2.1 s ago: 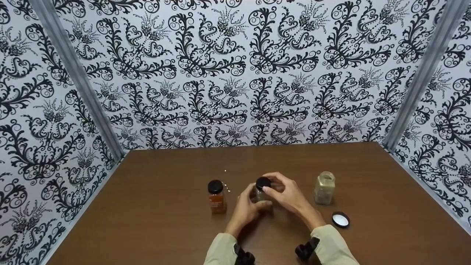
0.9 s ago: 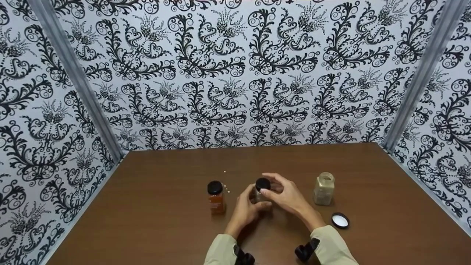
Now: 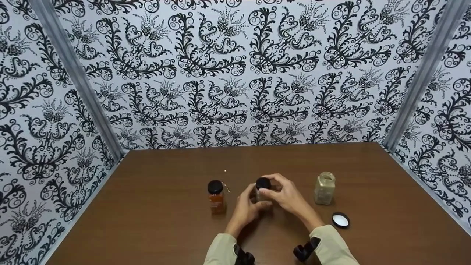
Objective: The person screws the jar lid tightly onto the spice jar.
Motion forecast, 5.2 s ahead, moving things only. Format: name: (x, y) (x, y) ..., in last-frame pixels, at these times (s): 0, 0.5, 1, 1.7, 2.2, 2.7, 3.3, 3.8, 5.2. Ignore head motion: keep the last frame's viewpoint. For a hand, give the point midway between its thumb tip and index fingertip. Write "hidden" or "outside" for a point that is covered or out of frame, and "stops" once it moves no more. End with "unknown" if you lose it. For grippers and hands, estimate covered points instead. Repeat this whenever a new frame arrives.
black jar lid with white liner: (341, 220) (341, 220) (341, 220) (341, 220) (341, 220) (341, 220) (341, 220) (340, 219) (334, 197)
left hand: (269, 195) (269, 194) (267, 192) (268, 179) (288, 170) (310, 175) (325, 184) (330, 185) (328, 187)
right hand: (262, 187) (262, 186) (263, 183) (281, 177) (307, 180) (322, 191) (332, 207) (334, 221) (329, 197)

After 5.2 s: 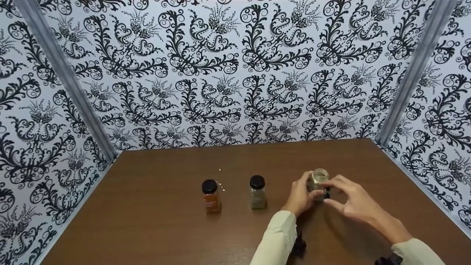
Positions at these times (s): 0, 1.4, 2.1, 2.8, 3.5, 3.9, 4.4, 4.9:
black jar lid with white liner: (327, 194) (322, 170) stops
right hand: (323, 194) (326, 173) (322, 175) (321, 176) (324, 173) stops

